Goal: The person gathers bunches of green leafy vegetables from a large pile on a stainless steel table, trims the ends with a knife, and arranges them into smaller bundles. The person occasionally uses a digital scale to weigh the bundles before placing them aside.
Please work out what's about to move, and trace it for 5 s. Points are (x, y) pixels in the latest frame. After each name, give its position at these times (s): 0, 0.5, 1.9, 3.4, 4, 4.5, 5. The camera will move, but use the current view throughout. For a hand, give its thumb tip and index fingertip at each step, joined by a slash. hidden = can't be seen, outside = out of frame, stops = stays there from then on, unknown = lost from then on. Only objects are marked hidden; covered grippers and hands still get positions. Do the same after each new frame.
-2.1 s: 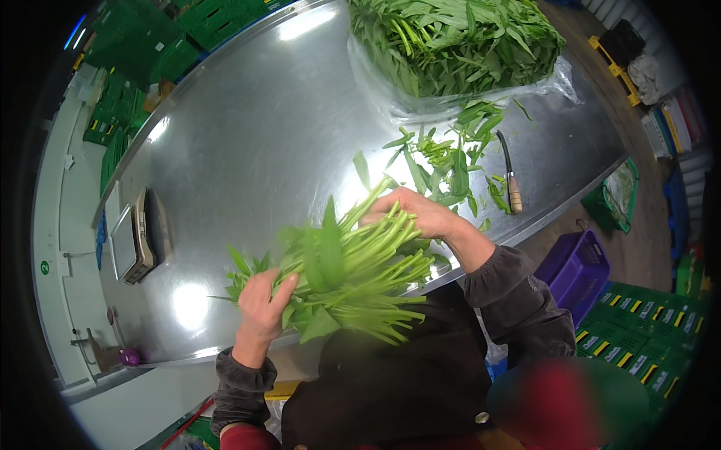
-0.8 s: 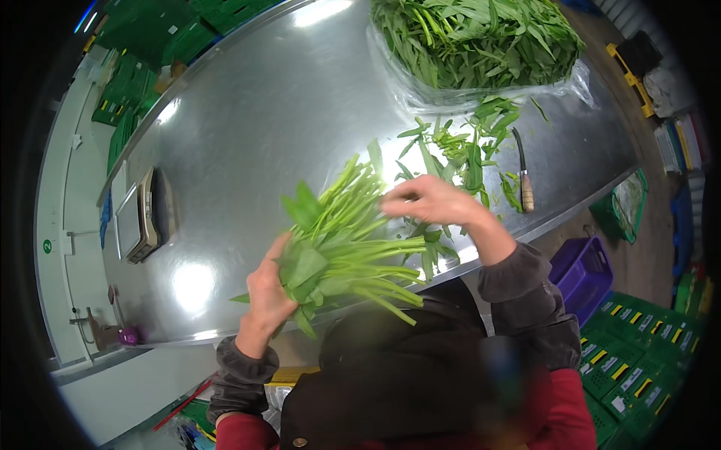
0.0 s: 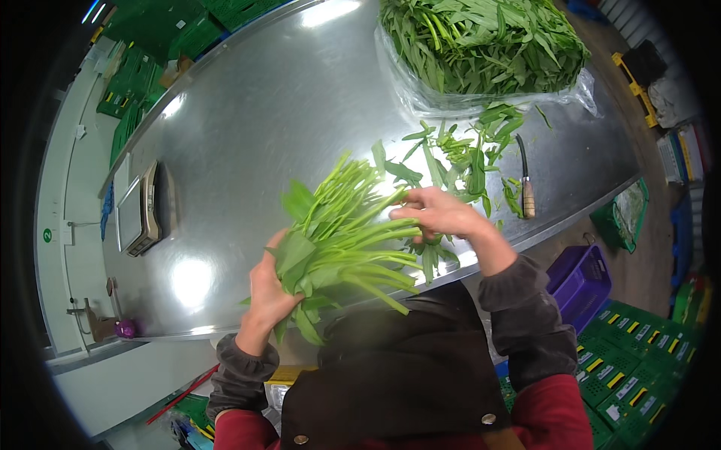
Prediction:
bunch of leafy greens: (332, 245) (300, 237) (209, 231) (265, 244) (247, 215) (287, 235) (282, 253)
left hand: (314, 276)/(288, 232) (290, 271)/(258, 231) (195, 266)/(185, 216) (311, 284)/(311, 277) (287, 275)/(285, 260) (313, 283)/(310, 272) (303, 304)/(303, 288)
right hand: (398, 207)/(405, 217) (403, 194)/(407, 161) (419, 163)/(409, 172) (309, 255)/(316, 224) (305, 254)/(308, 241) (323, 280)/(325, 272) (316, 298)/(321, 293)

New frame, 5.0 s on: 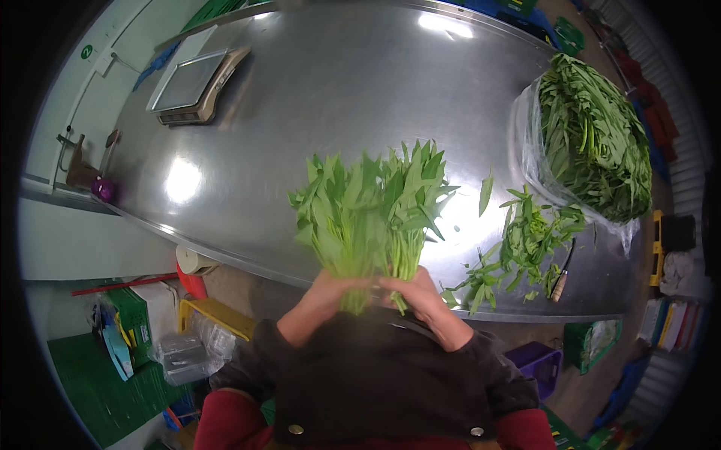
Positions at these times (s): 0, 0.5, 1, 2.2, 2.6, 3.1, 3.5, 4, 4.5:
bunch of leafy greens: (370, 219) (374, 169) (392, 163) (389, 190) (389, 186) (389, 182) (384, 183) (364, 201) (306, 195)
left hand: (367, 279)/(368, 263) (279, 222)/(283, 215) (382, 210)/(385, 210) (392, 244)/(405, 236) (387, 236)/(398, 235) (399, 249)/(408, 244) (390, 256)/(395, 253) (323, 266)/(326, 269) (246, 212)/(257, 216)
right hand: (382, 280)/(384, 277) (492, 214)/(486, 203) (406, 210)/(398, 216) (409, 224)/(415, 221) (402, 244)/(404, 235) (424, 242)/(422, 240) (409, 254)/(388, 221) (332, 260)/(295, 229) (262, 222)/(234, 194)

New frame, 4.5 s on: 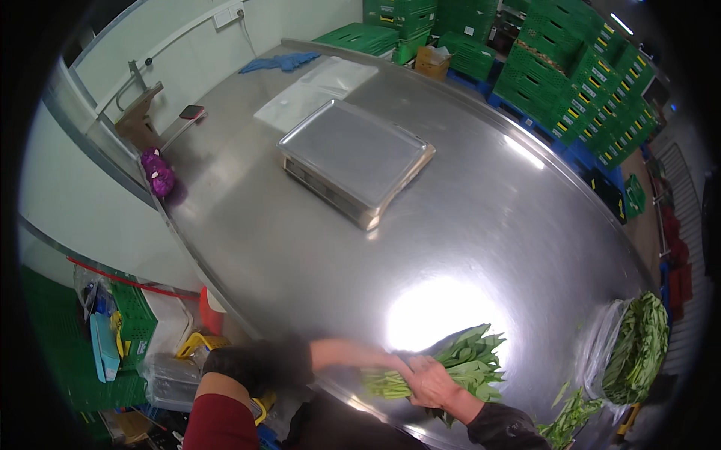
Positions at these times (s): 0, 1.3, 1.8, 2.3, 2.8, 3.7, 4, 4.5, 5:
bunch of leafy greens: (453, 371) (503, 148) (467, 117) (472, 127) stops
heap of leaf and stem trimmings: (569, 418) (569, 418) (569, 418) (569, 418) (569, 418) (569, 416) (574, 417) (586, 422) (586, 419)
left hand: (393, 372)/(395, 372) (214, 261)/(231, 263) unknown
right hand: (412, 390)/(394, 355) (479, 132)/(468, 105) (434, 115)/(446, 96) (377, 210)/(380, 206) (360, 247)/(359, 241) (560, 441)/(563, 441) (534, 443)/(534, 435) (563, 436)/(563, 432) (590, 430)/(592, 425)

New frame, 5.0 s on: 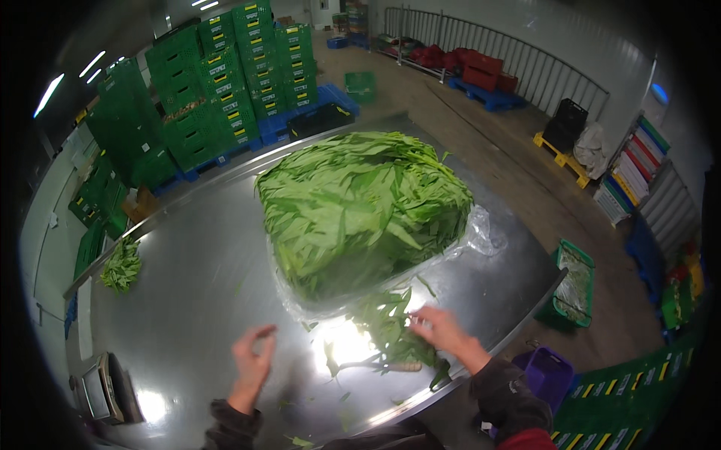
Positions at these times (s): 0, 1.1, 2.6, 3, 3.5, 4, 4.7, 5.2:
bunch of leafy greens: hidden (391, 155) (390, 151) (397, 148) (366, 124) (370, 148) (366, 144) (363, 132)
left hand: (272, 342)/(268, 329) (388, 163)/(372, 132) (386, 163)/(378, 137) (405, 156)/(408, 133) (388, 110)/(383, 108) (383, 144)/(362, 128) (372, 126)/(365, 121) (366, 112)/(365, 103)
right hand: (414, 329)/(413, 318) (418, 222)/(419, 195) (417, 168)/(415, 148) (422, 147)/(422, 137) (442, 125)/(439, 122) (410, 170)/(410, 152) (428, 153)/(426, 147) (400, 109)/(386, 117)

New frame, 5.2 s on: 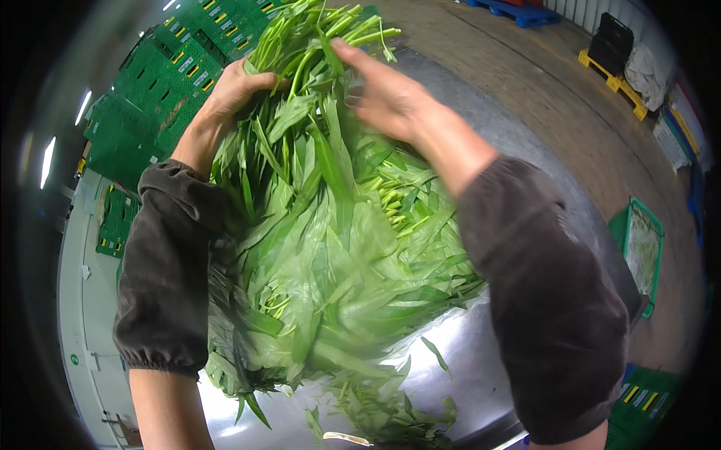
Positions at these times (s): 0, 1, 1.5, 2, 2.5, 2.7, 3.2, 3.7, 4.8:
bunch of leafy greens: (299, 107) (344, 73) (692, 168) (197, 449) (245, 427) (247, 426) (252, 422) (257, 421) (263, 433)
curved knife with wooden handle: (356, 440) (356, 440) (356, 440) (356, 440) (356, 440) (377, 438) (299, 437) (299, 428) (412, 445)
left hand: (284, 74)/(287, 56) (117, 14)/(130, 9) (307, 198)/(279, 146) outside/(151, 436) (273, 435)/(242, 400) (279, 428)/(251, 389) (298, 423)/(272, 405) (300, 421)/(281, 407) (232, 395)/(239, 384)
right hand: (331, 46)/(336, 64) outside unknown

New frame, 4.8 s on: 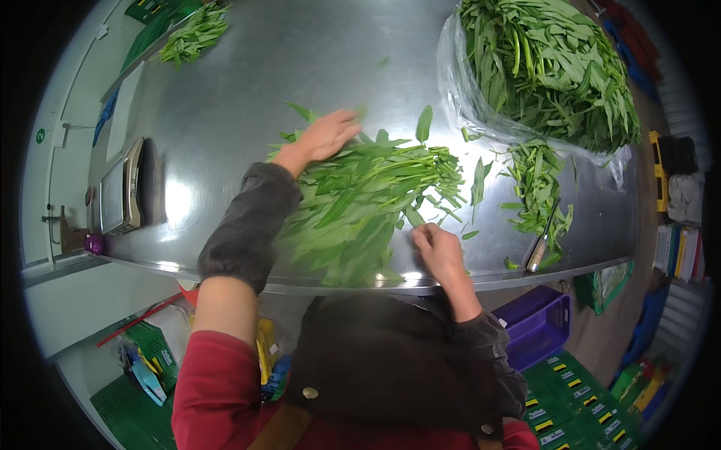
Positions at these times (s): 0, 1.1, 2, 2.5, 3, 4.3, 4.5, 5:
bunch of leafy greens: (360, 197) (359, 188) (392, 200) (392, 215) (389, 221) (385, 193) (390, 193) (396, 189)
left hand: (354, 127)/(352, 124) (341, 226)/(325, 170) (324, 205)/(366, 163) (316, 234)/(354, 186) (319, 235)/(352, 193) (327, 223)/(335, 166) (322, 222)/(339, 165) (325, 224)/(342, 168)
right hand: (418, 233)/(420, 234) (370, 239)/(366, 245) (485, 200)/(492, 174) (467, 193)/(468, 163) (489, 181)/(483, 158) (496, 181)/(489, 170) (454, 188)/(451, 190) (477, 173)/(465, 172)

